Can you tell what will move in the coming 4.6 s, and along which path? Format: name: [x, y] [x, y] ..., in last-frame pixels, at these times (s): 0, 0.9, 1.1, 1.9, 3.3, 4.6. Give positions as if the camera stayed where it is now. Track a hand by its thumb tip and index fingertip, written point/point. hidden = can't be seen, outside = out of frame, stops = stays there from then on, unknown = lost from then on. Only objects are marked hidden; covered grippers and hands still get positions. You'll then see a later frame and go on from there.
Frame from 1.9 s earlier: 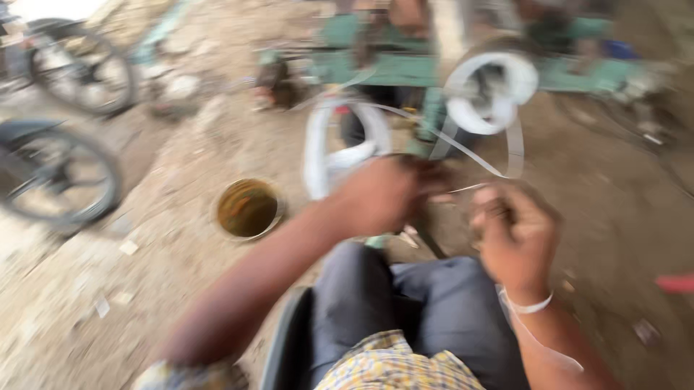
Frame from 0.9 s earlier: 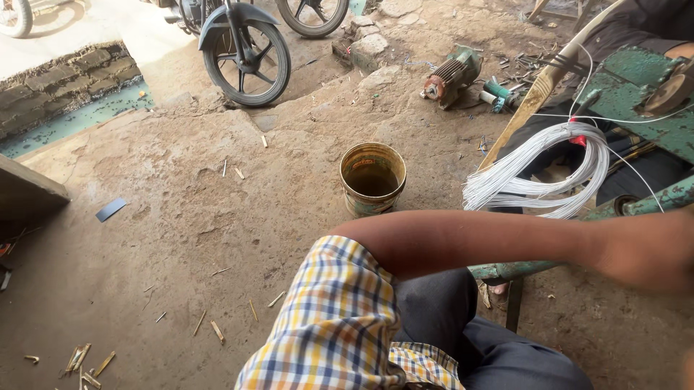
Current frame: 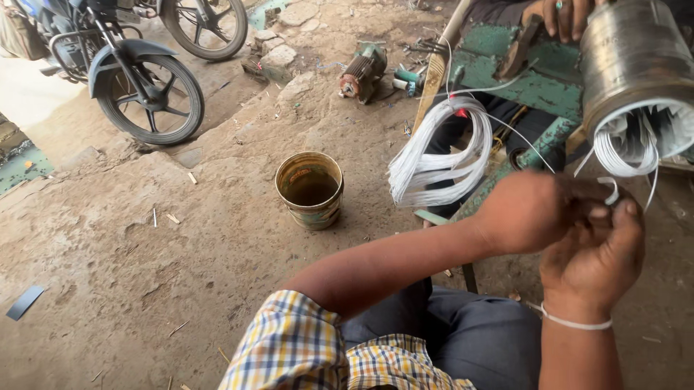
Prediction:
white winding wire loops: [627, 169] [604, 169] [605, 188] [601, 186] [607, 176] [600, 166]
left hand: [592, 216]/[605, 194] [578, 172]/[614, 132] [600, 167]/[611, 162] [569, 188]/[572, 189] [564, 177]/[588, 163] [417, 68]/[421, 59]
right hand: [624, 209]/[605, 205] [601, 185]/[625, 163] [602, 197]/[613, 174] [618, 202]/[617, 184] [614, 193]/[630, 162] [565, 336]/[577, 322]

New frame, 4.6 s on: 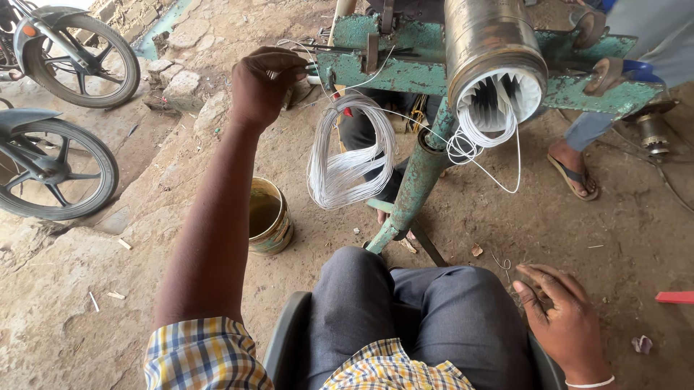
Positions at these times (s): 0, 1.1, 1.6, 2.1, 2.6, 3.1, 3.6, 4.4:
white winding wire loops: [486, 138] [486, 138] [486, 138] [486, 138] [480, 136] [473, 139] [476, 140] [464, 142]
thin dark strip: [309, 65] hidden [594, 191] [580, 178] [562, 164] [510, 150] [515, 149] [506, 171]
left hand: [300, 69]/[301, 59] [299, 241]/[301, 238] [433, 196]/[417, 156] [464, 101]/[442, 65] [450, 114]/[436, 62] stops
right hand: [516, 285]/[523, 267] [464, 265]/[458, 246] [552, 249]/[547, 231] [620, 246]/[614, 215] [575, 180]/[575, 165] [510, 155]/[511, 136] [513, 153]/[515, 129] [490, 164]/[493, 134]

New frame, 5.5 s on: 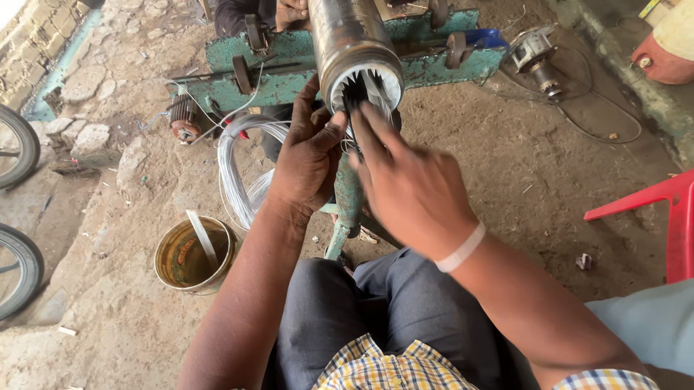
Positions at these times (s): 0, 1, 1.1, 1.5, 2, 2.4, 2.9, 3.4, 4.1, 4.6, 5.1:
white winding wire loops: [351, 141] [353, 142] [353, 141] [349, 143] [350, 140] [349, 136] [349, 136] [349, 136] [379, 119] [390, 130] [397, 136]
thin dark strip: [358, 121] [355, 89] [356, 98] [351, 100] [348, 88] hidden hidden hidden hidden hidden hidden
thin dark strip: hidden hidden hidden hidden hidden hidden [192, 96] [287, 118] [475, 163] [413, 125] [416, 119]
left hand: [342, 117]/[321, 75] [339, 113]/[318, 72] [340, 113]/[321, 71] [339, 118]/[320, 73] [342, 116]/[320, 75] [320, 134]/[302, 96] [170, 89]/[178, 99] [178, 256]/[189, 249] [390, 136]/[385, 107] [404, 139]/[397, 110] [411, 135]/[407, 110]
right hand: [354, 158]/[360, 116] [347, 112]/[355, 114] [350, 131]/[352, 122] [349, 168]/[348, 106] [368, 164]/[353, 95] [357, 151]/[354, 92] [361, 139]/[368, 92] [411, 262]/[402, 238] [478, 205]/[479, 155] [448, 191]/[435, 140] [447, 173]/[431, 128]

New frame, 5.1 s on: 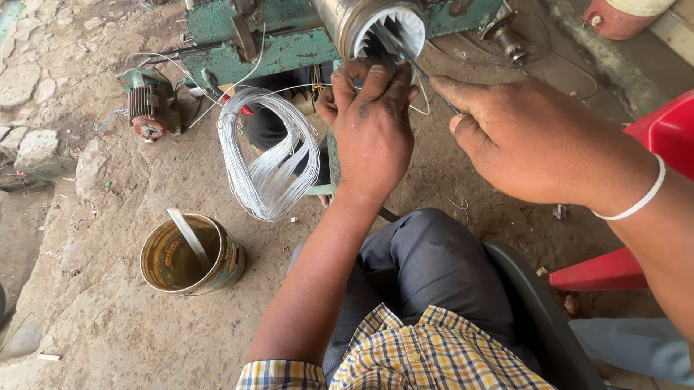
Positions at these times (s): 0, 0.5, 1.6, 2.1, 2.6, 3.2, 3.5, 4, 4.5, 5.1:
white winding wire loops: [407, 89] [411, 90] [389, 89] [382, 91] [379, 90] [374, 91] [393, 66] [401, 71] [396, 58] [397, 66]
thin dark strip: [420, 71] [430, 73] [414, 48] [411, 49] [403, 39] [410, 55] [401, 51] [398, 51] hidden hidden
left hand: [411, 93]/[404, 66] [415, 95]/[415, 65] [422, 103]/[430, 75] [415, 108]/[426, 75] [414, 107]/[423, 81] [409, 110]/[403, 69] [406, 100]/[400, 70] [404, 99]/[396, 73] [405, 95]/[404, 65] [410, 98]/[404, 68]
right hand: [458, 125]/[434, 81] [454, 126]/[430, 65] [465, 115]/[439, 58] [463, 121]/[434, 62] [453, 97]/[424, 54] [447, 106]/[430, 81] [419, 81]/[402, 57] [424, 79]/[420, 72] [412, 54]/[434, 15] [407, 41]/[420, 1]

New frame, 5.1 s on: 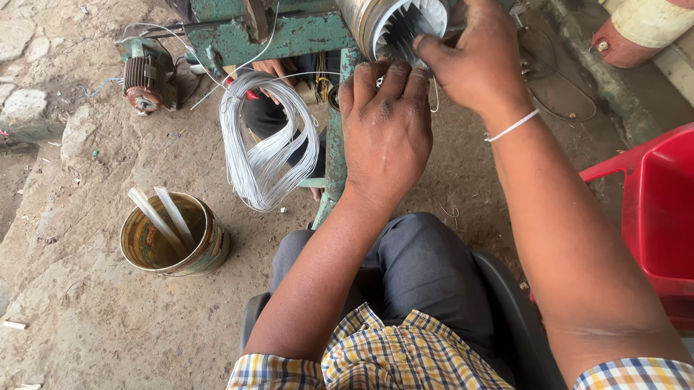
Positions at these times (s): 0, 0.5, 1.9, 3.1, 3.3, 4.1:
white winding wire loops: [410, 65] [403, 66] [391, 82] [378, 85] [378, 89] [387, 80]
left hand: [418, 100]/[416, 69] [423, 97]/[418, 74] [384, 102]/[358, 101] [379, 108]/[389, 95] [378, 104]/[384, 101] [371, 115]/[374, 83]
right hand: [421, 41]/[439, 2] [419, 34]/outside [420, 96]/[409, 84] [402, 94]/[403, 78] [399, 105]/[406, 82] [396, 112]/[401, 92]

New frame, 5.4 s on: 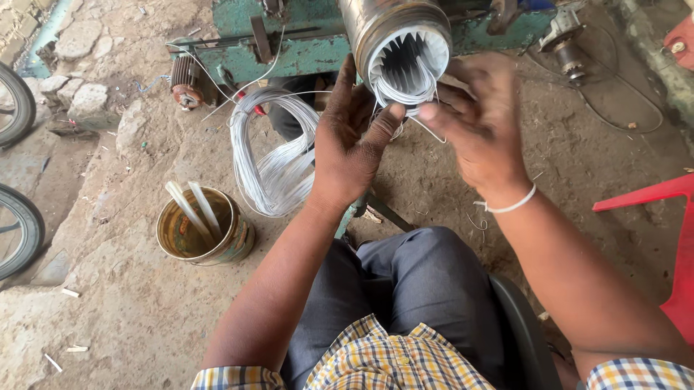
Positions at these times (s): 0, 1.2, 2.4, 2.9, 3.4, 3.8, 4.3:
white winding wire loops: [403, 97] [412, 101] [392, 114] [390, 111] [396, 103] [395, 105] [406, 106]
left hand: [399, 111]/[348, 56] [402, 114]/[394, 78] [380, 126]/[350, 85] [337, 90]/[346, 78] [385, 98]/[346, 55] [318, 127]/[302, 100] [244, 116]/[239, 113]
right hand: [428, 107]/[455, 58] [422, 117]/[433, 99] [407, 109]/[409, 72] [404, 104]/[408, 66] [405, 100]/[415, 59] [419, 94]/[421, 61] [444, 206]/[451, 177]

